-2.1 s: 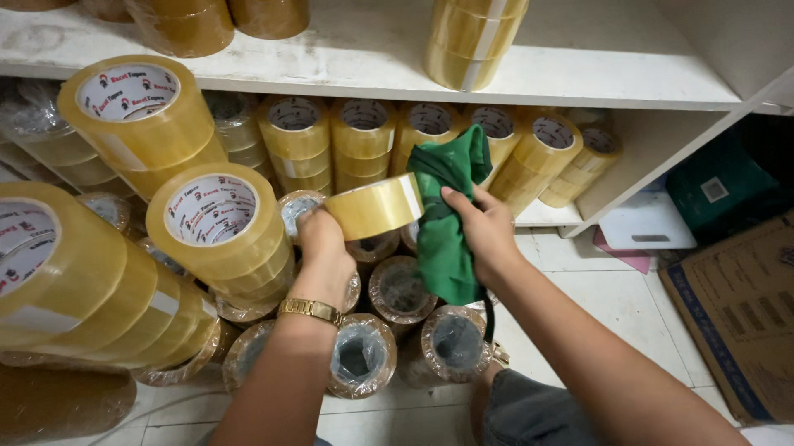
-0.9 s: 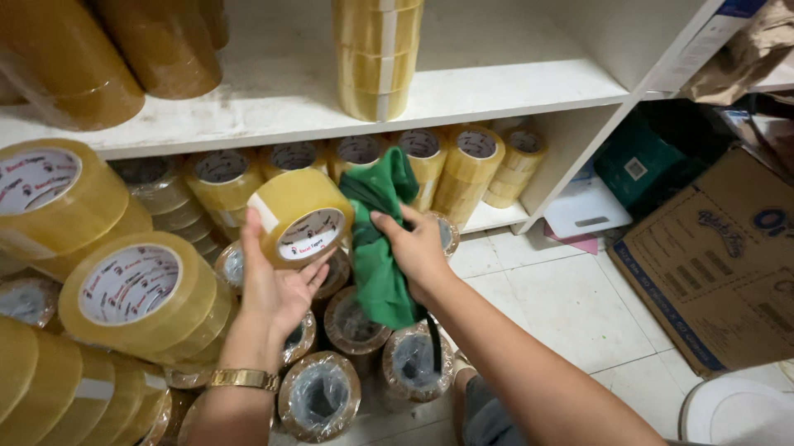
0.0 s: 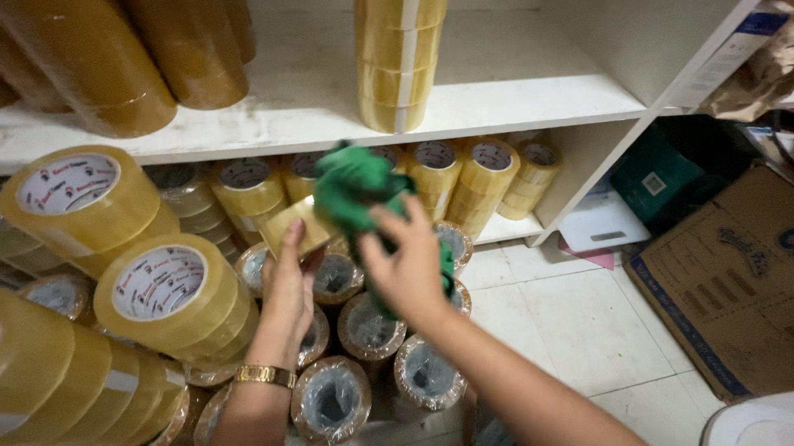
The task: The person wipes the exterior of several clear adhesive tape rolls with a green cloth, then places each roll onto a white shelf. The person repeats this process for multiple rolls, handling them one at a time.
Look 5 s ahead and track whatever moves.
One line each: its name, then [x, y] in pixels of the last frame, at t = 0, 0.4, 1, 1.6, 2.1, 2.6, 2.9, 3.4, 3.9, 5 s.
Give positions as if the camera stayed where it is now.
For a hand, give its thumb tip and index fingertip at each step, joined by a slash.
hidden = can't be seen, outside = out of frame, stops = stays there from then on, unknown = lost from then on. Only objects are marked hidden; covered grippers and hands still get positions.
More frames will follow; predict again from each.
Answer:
green cloth: [360, 198] [346, 203] [411, 258] [365, 212] [406, 211] [405, 234] [406, 256] [357, 229] [351, 229] [372, 246]
clear yellowish tape roll: [301, 228] [282, 225] [352, 215] [302, 240] [337, 227] [334, 232] [331, 223] [314, 240] [313, 245] [317, 234]
left hand: [295, 214]/[290, 225] [304, 203]/[289, 210] [310, 209]/[306, 224] [335, 241]/[321, 238] [342, 224]/[328, 234] [299, 224]/[317, 235] [282, 219]/[314, 218] [289, 219]/[305, 234] [287, 223]/[315, 238] [291, 204]/[306, 226]
right hand: [365, 231]/[362, 209] [358, 242]/[351, 219] [390, 232]/[396, 216] [368, 257]/[363, 232] [397, 221]/[399, 196] [397, 225]/[402, 204] [382, 236]/[389, 218] [363, 256]/[359, 226] [357, 257]/[354, 230] [356, 246]/[362, 218]

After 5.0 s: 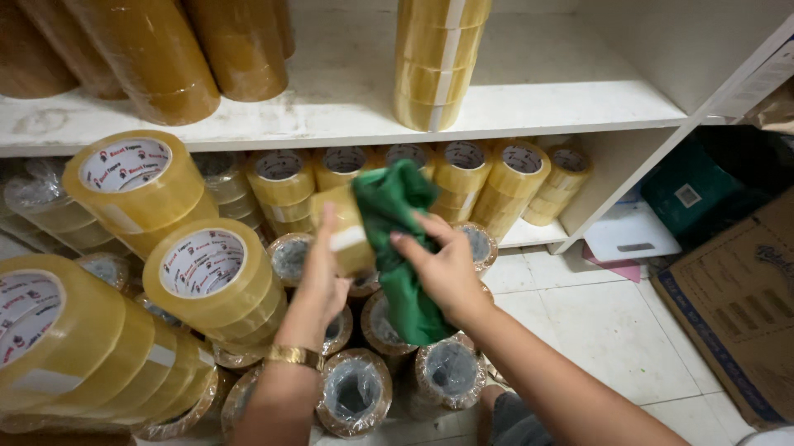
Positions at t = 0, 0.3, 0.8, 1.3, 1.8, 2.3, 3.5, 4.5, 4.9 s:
green cloth: [401, 242] [405, 245] [392, 251] [407, 275] [436, 232] [455, 235] [416, 265] [451, 249] [452, 259]
clear yellowish tape roll: [347, 228] [331, 229] [342, 239] [368, 237] [375, 215] [375, 224] [386, 213] [347, 210] [417, 215]
left hand: [326, 196]/[336, 220] [292, 197]/[326, 217] [319, 206]/[328, 230] [375, 233]/[347, 209] [354, 190]/[352, 215] [363, 189]/[369, 224] [369, 225]/[355, 244] [394, 237]/[312, 209] [404, 238]/[380, 186]
right hand: [386, 241]/[393, 214] [398, 250]/[396, 223] [399, 282]/[384, 263] [380, 262]/[382, 256] [398, 249]/[404, 253] [401, 263]/[400, 259] [404, 242]/[403, 234] [435, 236]/[440, 215] [449, 227]/[446, 225]

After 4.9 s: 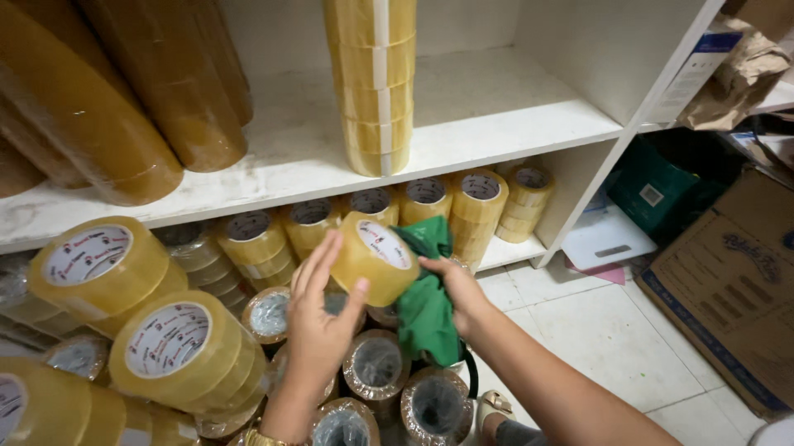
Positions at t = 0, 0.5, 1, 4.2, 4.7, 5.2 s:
green cloth: [426, 291] [423, 290] [428, 282] [392, 270] [442, 290] [424, 297]
clear yellowish tape roll: [376, 259] [358, 281] [364, 276] outside hidden hidden
left hand: [364, 283]/[338, 237] [372, 304]/[317, 250] [379, 299]/[322, 231] [386, 137]/[311, 103] [318, 282]/[295, 259] [247, 355]/[166, 288]
right hand: [418, 261]/[416, 259] [422, 262]/[407, 267] [429, 250]/[411, 256] [399, 298]/[396, 275] [432, 283]/[430, 262] [412, 294]/[408, 271]

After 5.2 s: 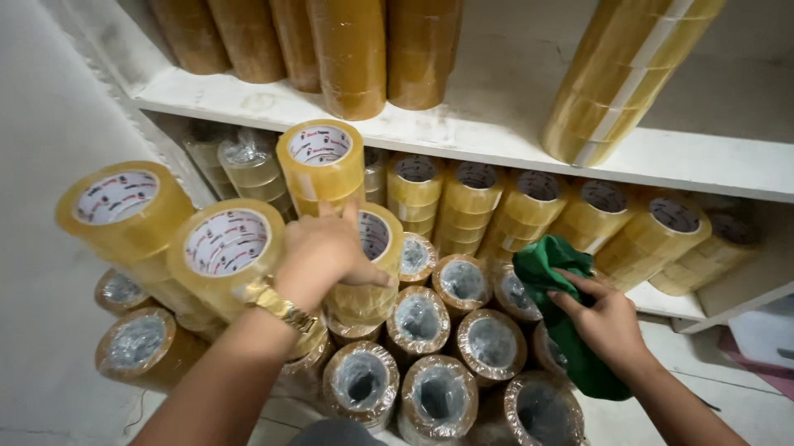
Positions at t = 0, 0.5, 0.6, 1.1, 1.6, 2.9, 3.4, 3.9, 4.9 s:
green cloth: [564, 304] [562, 287] [573, 285] [485, 253] [494, 238] [537, 249] [503, 238] [556, 283] [517, 245]
clear yellowish tape roll: [362, 245] [515, 255] [522, 257] hidden hidden [484, 254] [484, 249] [483, 243] [455, 258]
left hand: [400, 281]/[352, 196] [529, 282]/[500, 245] [531, 268]/[517, 250] [469, 253]/[470, 250] [458, 240]/[464, 243] [471, 241]/[471, 244] [465, 241]/[460, 237] [493, 239]/[462, 241] [455, 232]/[450, 249]
right hand: [553, 295]/[554, 270] [550, 266]/[559, 246] [561, 264]/[572, 244] [488, 294]/[487, 273] [495, 274]/[494, 256] [530, 260]/[537, 236] [508, 273]/[504, 255] [542, 261]/[550, 243] [518, 263]/[520, 245]

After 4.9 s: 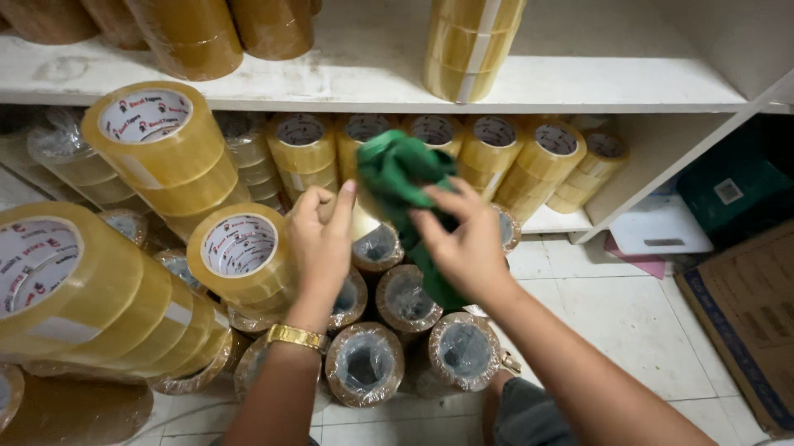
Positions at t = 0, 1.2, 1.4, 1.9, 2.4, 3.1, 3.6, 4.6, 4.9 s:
green cloth: [409, 192] [389, 199] [446, 227] [407, 209] [397, 199] [420, 202] [456, 220] [440, 211] [370, 209]
clear yellowish tape roll: [357, 218] [351, 219] [372, 218] [368, 219] [363, 216] [355, 210] [379, 211] [353, 198] [354, 171]
left hand: [345, 190]/[345, 209] [321, 187]/[333, 204] [340, 181]/[352, 207] [367, 218]/[361, 208] [360, 211]/[360, 206] [390, 211]/[359, 201] [367, 188]/[360, 196] [304, 167]/[332, 186] [288, 178]/[343, 175]
right hand: [414, 211]/[413, 191] [404, 227]/[401, 206] [432, 213]/[437, 193] [411, 222]/[411, 195] [407, 233]/[401, 213] [423, 215]/[424, 188] [441, 205]/[450, 183] [426, 197]/[436, 173] [386, 251]/[377, 229]

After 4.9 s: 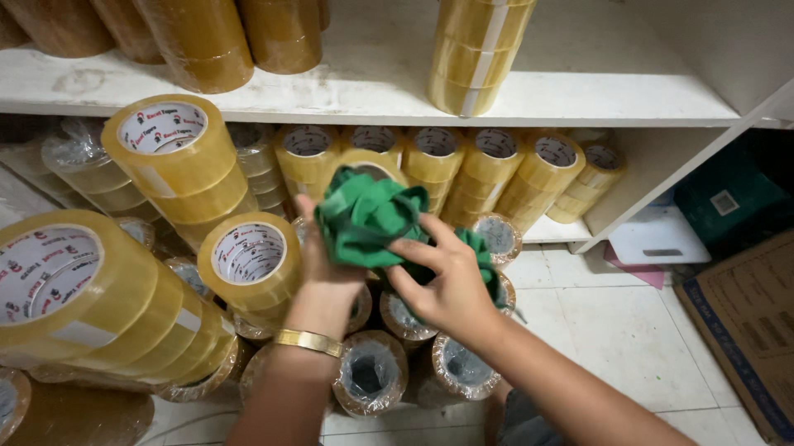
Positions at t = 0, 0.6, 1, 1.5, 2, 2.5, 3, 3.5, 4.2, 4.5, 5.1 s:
green cloth: [378, 221] [411, 211] [448, 240] [425, 240] [413, 236] [441, 247] [442, 266] [453, 236] [469, 240] [445, 259] [449, 264]
clear yellowish tape roll: [362, 183] [336, 194] [374, 199] [364, 210] [355, 216] [363, 231] [396, 217] [410, 203] [398, 218] [404, 200] [406, 203]
left hand: [299, 190]/[351, 188] [280, 192]/[321, 207] [298, 187]/[355, 214] [329, 170]/[361, 189] [331, 165]/[338, 201] [370, 182]/[364, 211] [385, 208]/[353, 173] [380, 176]/[370, 201] [382, 181]/[379, 200] [384, 211]/[364, 174] [380, 218]/[375, 192]
right hand: [393, 261]/[386, 240] [413, 247]/[412, 228] [446, 210]/[449, 202] [416, 230]/[421, 209] [409, 245]/[407, 218] [412, 270]/[418, 277] [420, 247]/[417, 231] [428, 243]/[422, 237] [430, 263]/[426, 256] [429, 235]/[427, 218] [435, 233]/[432, 219]

